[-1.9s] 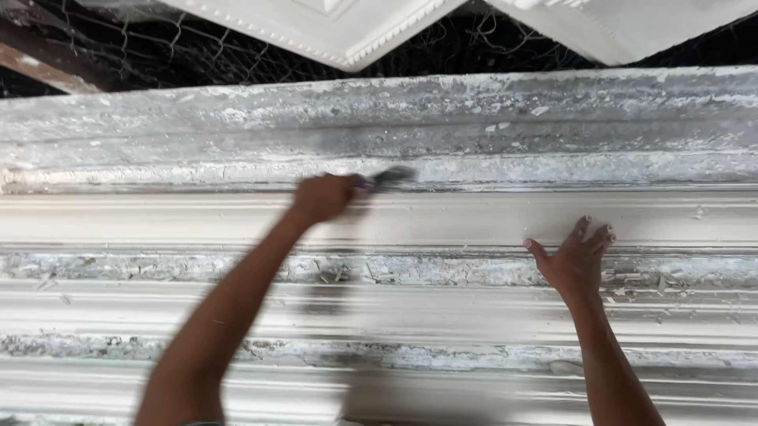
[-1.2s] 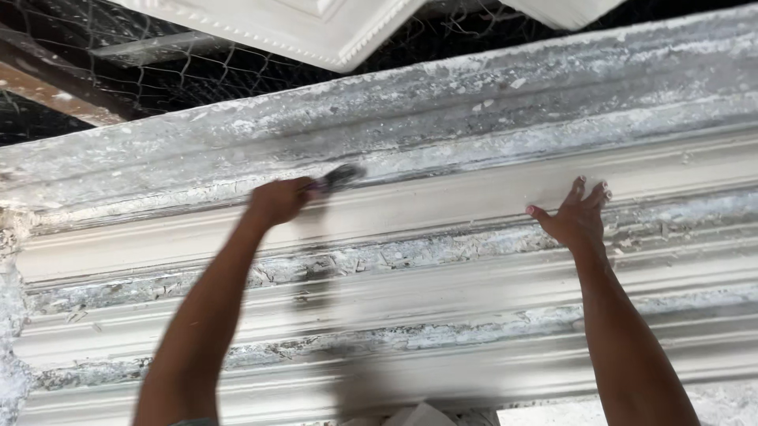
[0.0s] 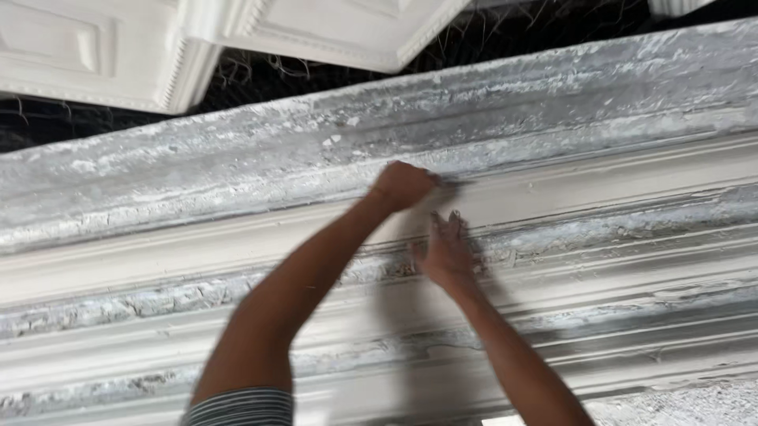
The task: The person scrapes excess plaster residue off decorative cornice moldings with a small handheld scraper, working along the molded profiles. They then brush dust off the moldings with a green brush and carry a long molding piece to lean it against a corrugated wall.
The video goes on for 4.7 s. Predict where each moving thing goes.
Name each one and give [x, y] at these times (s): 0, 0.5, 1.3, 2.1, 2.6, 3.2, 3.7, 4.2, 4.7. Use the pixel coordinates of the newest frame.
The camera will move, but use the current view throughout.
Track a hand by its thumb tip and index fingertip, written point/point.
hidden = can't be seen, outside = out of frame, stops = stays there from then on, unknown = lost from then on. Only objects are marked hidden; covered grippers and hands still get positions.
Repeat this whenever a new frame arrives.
small metal scraper with purple handle: [441, 181] [335, 190] [420, 193] [523, 180] [332, 190] [489, 164] [552, 155] [438, 186] [622, 161]
left hand: [421, 184]/[426, 182] [323, 196]/[320, 193] [394, 197]/[402, 192] [496, 188]/[492, 191] [322, 199]/[316, 192] [482, 169]/[471, 167] [541, 163]/[524, 170] [422, 192]/[441, 176] [607, 163]/[614, 160]
right hand: [410, 246]/[436, 212] [520, 220]/[571, 184] [526, 219]/[577, 182] [526, 219]/[581, 182] [520, 217]/[572, 180] [561, 213]/[573, 188] [636, 199]/[684, 160] [642, 198]/[689, 157] [643, 197]/[693, 157]

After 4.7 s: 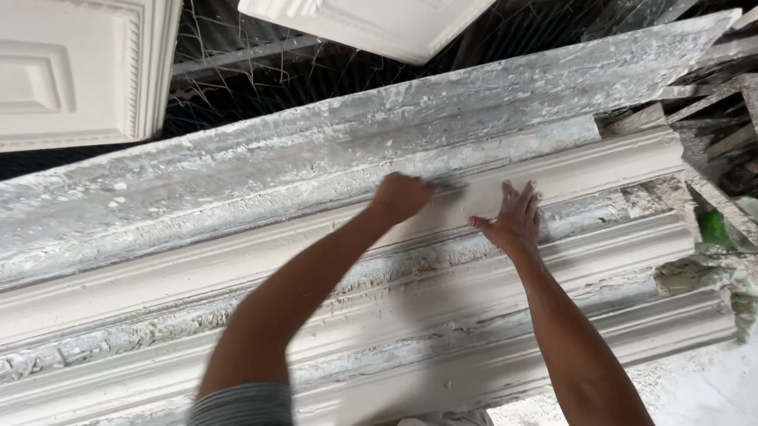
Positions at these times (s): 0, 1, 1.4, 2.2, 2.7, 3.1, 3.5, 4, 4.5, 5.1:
small metal scraper with purple handle: [438, 188] [313, 207] [428, 173] [458, 167] [450, 181] [452, 185] [483, 176] [462, 181] [493, 169] [594, 148]
left hand: [424, 192]/[433, 188] [301, 219]/[304, 204] [413, 186]/[405, 190] [444, 179]/[435, 174] [423, 190]/[435, 175] [425, 198]/[436, 183] [457, 188]/[470, 173] [453, 191]/[463, 176] [461, 176]/[478, 163] [584, 152]/[576, 147]
right hand: [468, 219]/[509, 178] [465, 223]/[508, 183] [463, 222]/[507, 180] [510, 210]/[520, 187] [602, 184]/[656, 150] [604, 189]/[661, 157] [605, 187]/[664, 159] stops

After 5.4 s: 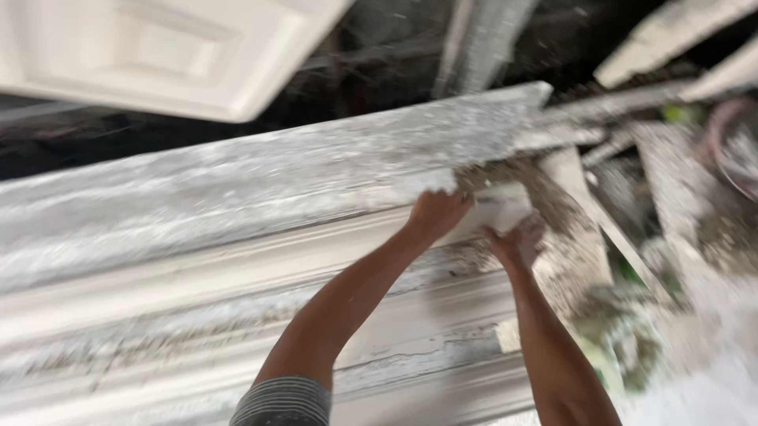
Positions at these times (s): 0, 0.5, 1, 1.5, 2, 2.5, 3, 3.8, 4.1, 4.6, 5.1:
small metal scraper with purple handle: [474, 199] outside outside outside outside outside outside outside outside outside outside
left hand: [460, 206]/[466, 198] outside outside outside outside outside outside outside outside outside outside
right hand: [475, 226]/[537, 208] [289, 353]/[289, 348] outside outside outside outside outside outside outside outside outside

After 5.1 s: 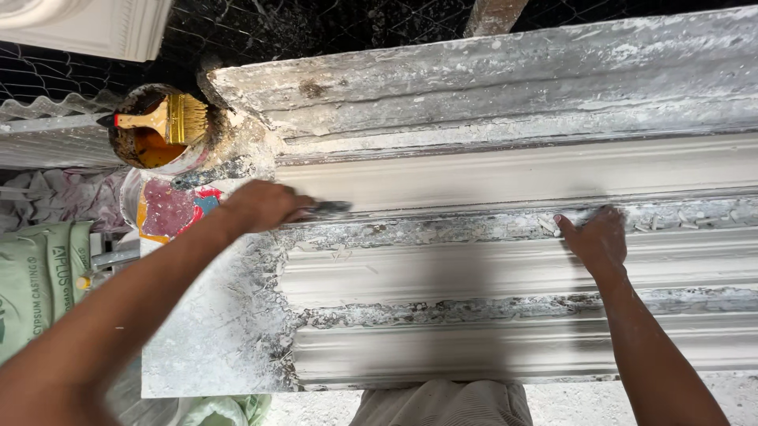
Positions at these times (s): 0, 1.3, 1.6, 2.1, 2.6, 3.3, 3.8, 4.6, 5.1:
small metal scraper with purple handle: [317, 209] [341, 223] [527, 214] [542, 211] [382, 201] [485, 207] [639, 199] [638, 189] [726, 192]
left hand: [305, 215]/[309, 206] [315, 229]/[346, 214] [502, 218]/[503, 216] [522, 217]/[515, 215] [381, 204]/[378, 191] [466, 214]/[487, 199] [622, 203]/[626, 199] [610, 200]/[615, 187] [696, 194]/[693, 189]
right hand: [554, 217]/[614, 203] [547, 225]/[596, 210] [555, 226]/[595, 209] [578, 217]/[586, 208] [564, 222]/[569, 218] [712, 205]/[756, 186] [709, 208]/outside [717, 199]/outside [720, 203]/[736, 190]

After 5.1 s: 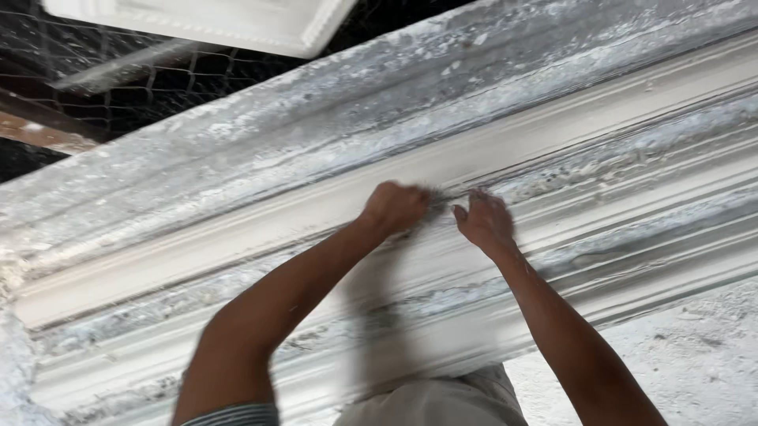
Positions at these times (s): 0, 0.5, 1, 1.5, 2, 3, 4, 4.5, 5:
small metal scraper with purple handle: [436, 199] [351, 227] [454, 180] [404, 187] [365, 203] [508, 180] [701, 117] [504, 164] [687, 99]
left hand: [411, 207]/[413, 202] [329, 235]/[353, 215] [439, 184]/[435, 182] [385, 199]/[389, 194] [361, 214]/[353, 208] [501, 193]/[524, 170] [675, 127]/[666, 133] [499, 169]/[484, 165] [681, 110]/[656, 111]
right hand: [454, 205]/[472, 188] [556, 163]/[597, 131] [567, 154]/[597, 123] [564, 151]/[598, 119] [566, 156]/[596, 123] [664, 137]/[704, 106] [684, 128]/[739, 97] [671, 130]/[725, 99] [719, 125]/[717, 116]

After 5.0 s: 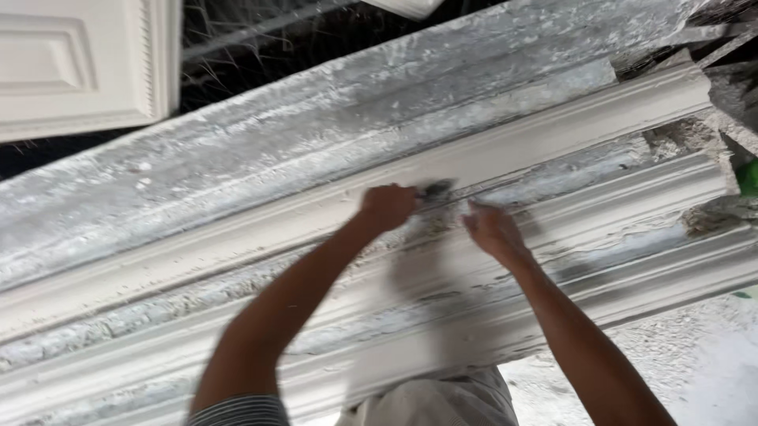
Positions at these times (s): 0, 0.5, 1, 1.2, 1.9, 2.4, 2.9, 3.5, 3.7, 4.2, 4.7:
small metal scraper with purple handle: [428, 193] [442, 193] [429, 196] [487, 177] [465, 186] [493, 177] [576, 155] [576, 184] [454, 298] outside outside
left hand: [416, 205]/[407, 201] [423, 203]/[415, 197] [416, 209]/[415, 198] [469, 189]/[459, 188] [465, 195]/[454, 193] [476, 192]/[470, 181] [557, 175]/[548, 165] [570, 201]/[556, 199] [465, 318]/[452, 310] outside outside
right hand: [463, 216]/[472, 203] [525, 191]/[559, 138] [522, 191]/[560, 138] [524, 191]/[562, 136] [522, 190]/[561, 134] [514, 194]/[551, 144] [655, 157]/[650, 152] [607, 198]/[606, 192] [479, 223]/[477, 219] outside outside

